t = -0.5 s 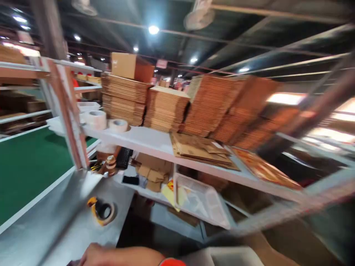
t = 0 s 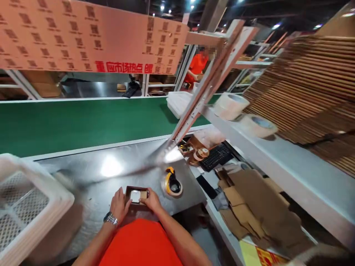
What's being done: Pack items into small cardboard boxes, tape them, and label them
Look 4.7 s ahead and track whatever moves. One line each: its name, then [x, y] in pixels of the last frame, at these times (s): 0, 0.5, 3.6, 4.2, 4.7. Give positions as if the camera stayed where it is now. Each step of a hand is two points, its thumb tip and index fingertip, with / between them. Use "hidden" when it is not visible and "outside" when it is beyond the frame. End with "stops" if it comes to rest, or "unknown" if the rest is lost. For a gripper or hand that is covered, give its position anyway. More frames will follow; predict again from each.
yellow tape dispenser with tape roll: [173, 183] [173, 183] [149, 197] [161, 203] [178, 183]
left hand: [130, 200]/[129, 190] [132, 204]/[129, 197] unknown

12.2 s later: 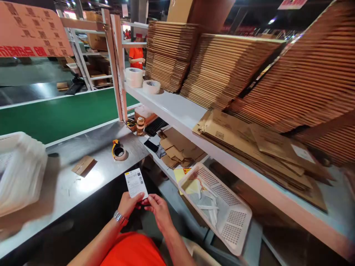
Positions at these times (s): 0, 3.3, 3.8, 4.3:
small brown cardboard box: [84, 166] [91, 164] stops
white shipping label: [136, 184] [86, 165] [91, 167] [90, 163]
left hand: [145, 194]/[143, 196] [82, 166]/[84, 166] [88, 169]/[87, 162] [91, 165]/[87, 160]
right hand: [148, 195]/[145, 197] [93, 166]/[93, 167] unknown

